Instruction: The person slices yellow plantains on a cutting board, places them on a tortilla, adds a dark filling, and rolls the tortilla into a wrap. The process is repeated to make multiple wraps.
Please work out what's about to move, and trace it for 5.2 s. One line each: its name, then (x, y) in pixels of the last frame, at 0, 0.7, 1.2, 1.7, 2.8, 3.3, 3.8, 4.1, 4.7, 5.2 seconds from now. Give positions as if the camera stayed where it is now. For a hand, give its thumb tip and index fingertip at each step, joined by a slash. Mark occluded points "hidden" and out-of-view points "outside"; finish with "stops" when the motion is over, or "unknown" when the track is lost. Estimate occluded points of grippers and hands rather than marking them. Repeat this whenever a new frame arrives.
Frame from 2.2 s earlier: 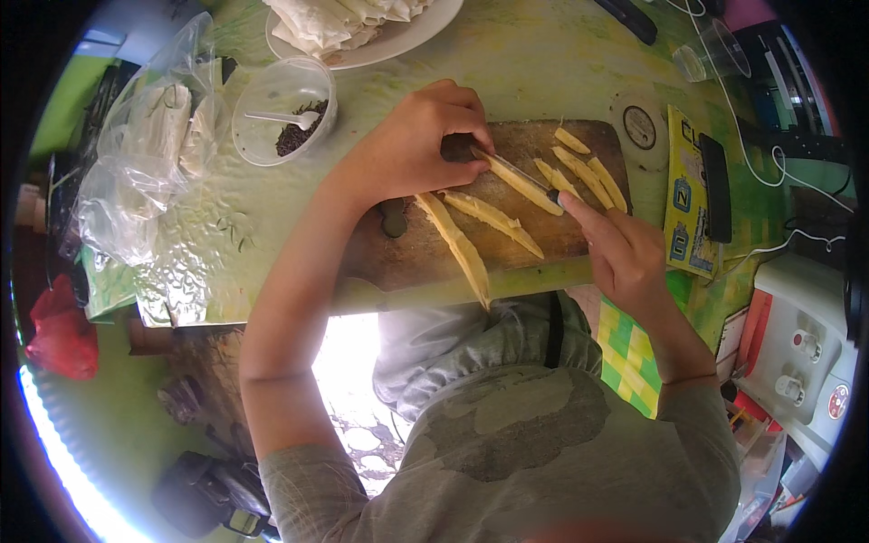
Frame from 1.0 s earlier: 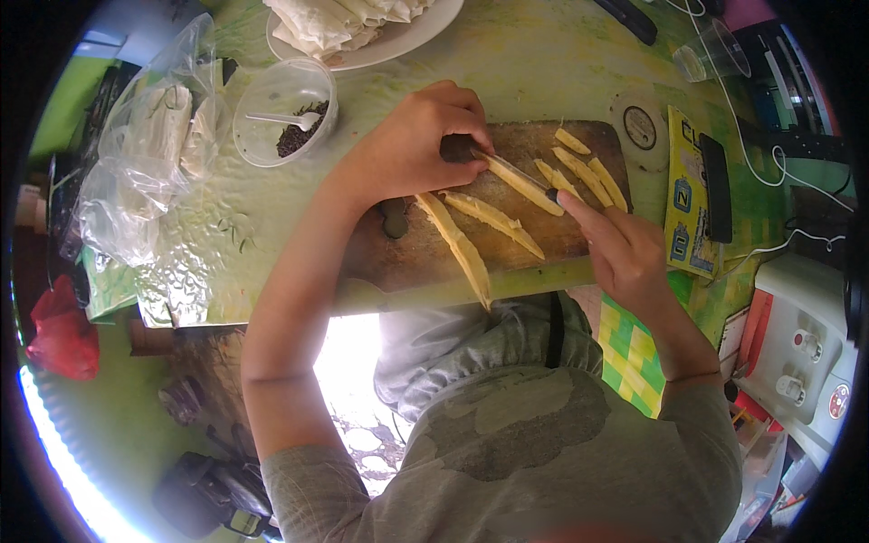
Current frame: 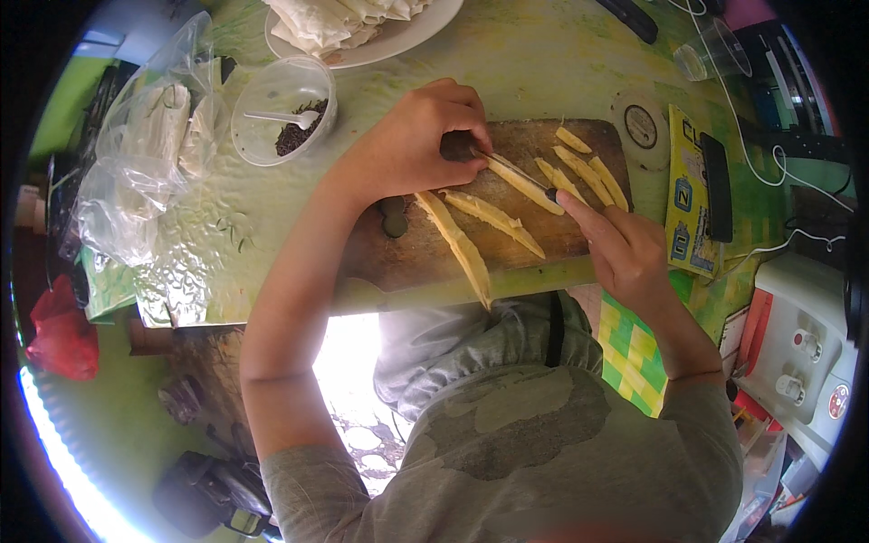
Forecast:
black-handled knife: (549, 191) (551, 191) (556, 194) (564, 198) (584, 208) (574, 204) stops
right hand: (588, 233)/(560, 193) (591, 233)/(558, 193) (596, 238)/(565, 196) (604, 246)/(571, 201) (619, 259)/(592, 210) (609, 257)/(585, 207) stops

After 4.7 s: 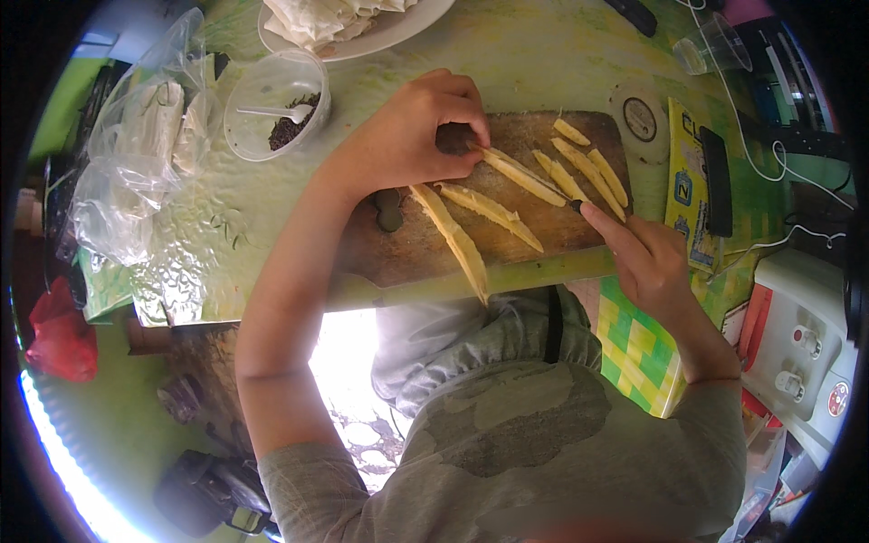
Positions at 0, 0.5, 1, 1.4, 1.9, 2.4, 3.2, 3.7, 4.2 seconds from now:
black-handled knife: (573, 202) (572, 203) (570, 203) (572, 205) (577, 208) (587, 215) (597, 224) (618, 239) (653, 154)
right hand: (608, 254)/(584, 206) (606, 254)/(582, 206) (600, 255)/(580, 206) (602, 258)/(582, 208) (606, 262)/(588, 211) (611, 267)/(596, 218) (614, 274)/(607, 230) (636, 273)/(630, 239) (683, 200)/(694, 156)

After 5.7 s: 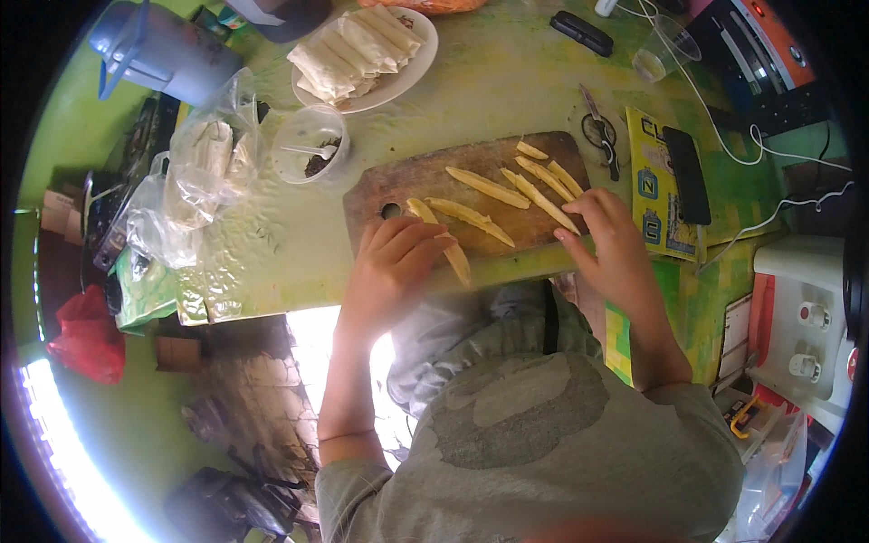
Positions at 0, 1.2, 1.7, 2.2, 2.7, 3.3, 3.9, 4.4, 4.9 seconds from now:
black-handled knife: (602, 130) (600, 131) (683, 137) (663, 149) (561, 134) (554, 126) stops
yellow plantain strip: (489, 187) (489, 187) (489, 187) (489, 187) (489, 187) (489, 187) (478, 183) (587, 112) (591, 128)
yellow plantain strip: (445, 240) (534, 171) (597, 135) (601, 121) stops
left hand: (427, 259)/(441, 240) (485, 168)/(513, 150) (576, 130)/(595, 129) (548, 107)/(574, 94) (467, 135)/(485, 118) (444, 170)/(468, 152) (425, 143)/(446, 130) (416, 140)/(439, 129) (420, 143)/(438, 132)
right hand: (565, 232)/(573, 207) (598, 162)/(612, 141) (687, 184)/(689, 157) (664, 205)/(672, 174) (587, 163)/(594, 133) (554, 244)/(563, 215) (493, 200)/(498, 189) (585, 140)/(595, 138) (593, 158)/(609, 144)

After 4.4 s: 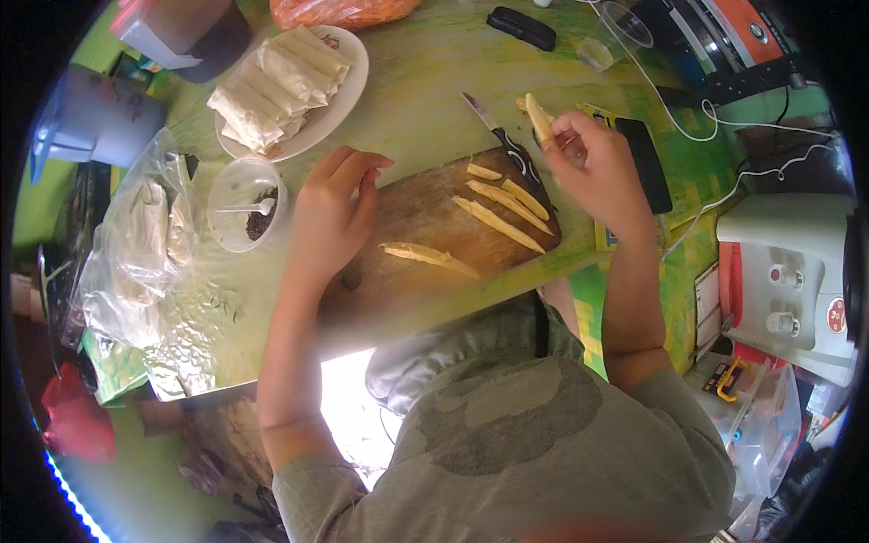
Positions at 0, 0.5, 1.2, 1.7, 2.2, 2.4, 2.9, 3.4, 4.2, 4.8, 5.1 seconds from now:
yellow plantain strip: (540, 122) (546, 139) stops
yellow plantain strip: (429, 257) (429, 257) (429, 257) (429, 257) (429, 257) (429, 257) (418, 262) (470, 225) (561, 142) stops
yellow plantain strip: (498, 223) (498, 223) (475, 241) (563, 125) (566, 118) (572, 122) stops
left hand: (358, 179)/(381, 162) (362, 180)/(380, 166) (358, 179)/(378, 163) (357, 180)/(376, 165) (372, 180)/(384, 171) (368, 182)/(381, 170) (362, 178)/(382, 164) (360, 179)/(379, 166) (355, 180)/(372, 162) (161, 202)/(159, 202) (160, 207)/(157, 206)
right hand: (540, 151)/(550, 147) (550, 169)/(565, 151) (481, 250)/(490, 237) (569, 138)/(572, 131) (575, 118)/(575, 108) (531, 193)/(534, 176) (439, 274)/(442, 258) (494, 235)/(488, 218) (524, 208)/(522, 183) (496, 252)/(477, 224) (486, 257)/(469, 227)

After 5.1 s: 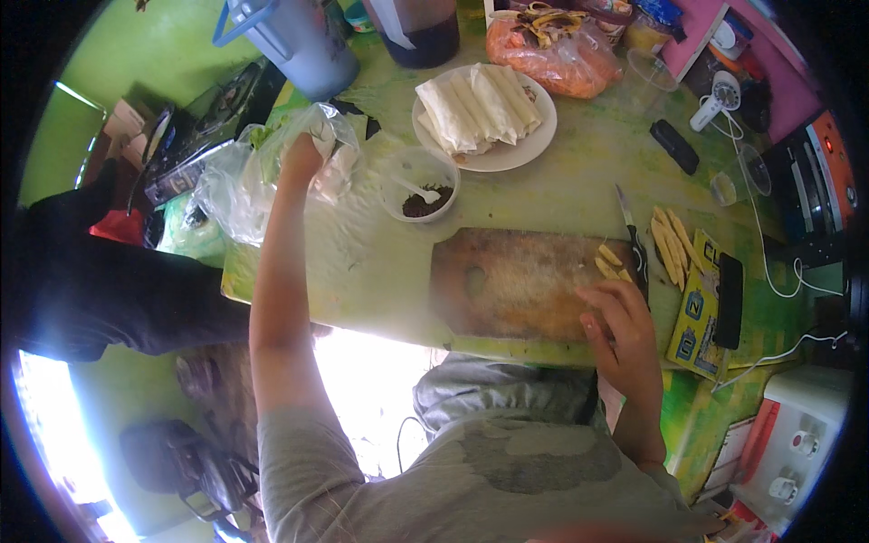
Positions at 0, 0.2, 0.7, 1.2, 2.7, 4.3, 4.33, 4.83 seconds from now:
thin white tortilla: hidden hidden hidden hidden (322, 146) (553, 319) (554, 329) (549, 273)
left hand: (321, 144)/(318, 142) (323, 152)/(318, 150) (304, 141)/(301, 144) (316, 150)/(310, 150) (305, 136)/(302, 144) (553, 319)/(556, 293) (573, 338)/(577, 313) (525, 234)/(545, 216)
right hand: (587, 321)/(585, 291) (591, 322)/(591, 293) (593, 319)/(593, 291) (598, 324)/(597, 297) (598, 331)/(598, 305) (580, 354)/(622, 280) (580, 355)/(619, 279) (632, 265)/(631, 248)

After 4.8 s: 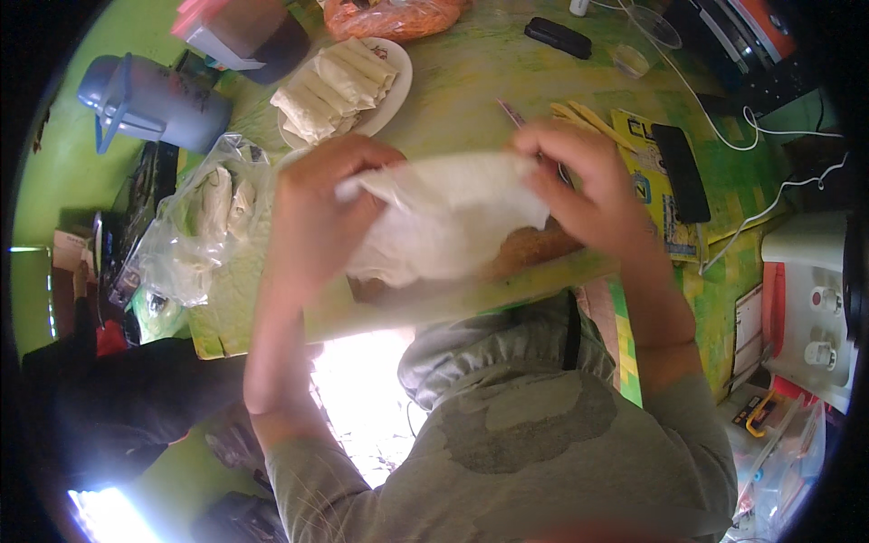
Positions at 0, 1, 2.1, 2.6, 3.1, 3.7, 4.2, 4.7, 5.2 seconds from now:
yellow plantain strip: (511, 193) (511, 193) (549, 204) (546, 184) (560, 177) (443, 259) (462, 258) stops
left hand: (385, 191)/(394, 165) (402, 300)/(405, 279) (462, 303)/(470, 296) (461, 314)/(472, 302) (455, 319)/(462, 297) (454, 317)/(460, 301) (461, 314)/(461, 297) (468, 310)/(465, 297) (307, 233)/(311, 236)
right hand: (521, 171)/(512, 154) (502, 302)/(484, 282) (572, 234)/(582, 218) (569, 203)/(571, 190) (593, 184)/(592, 172) (476, 267)/(468, 258) (509, 258)/(502, 242) (339, 175)/(350, 163) (308, 189)/(311, 181)

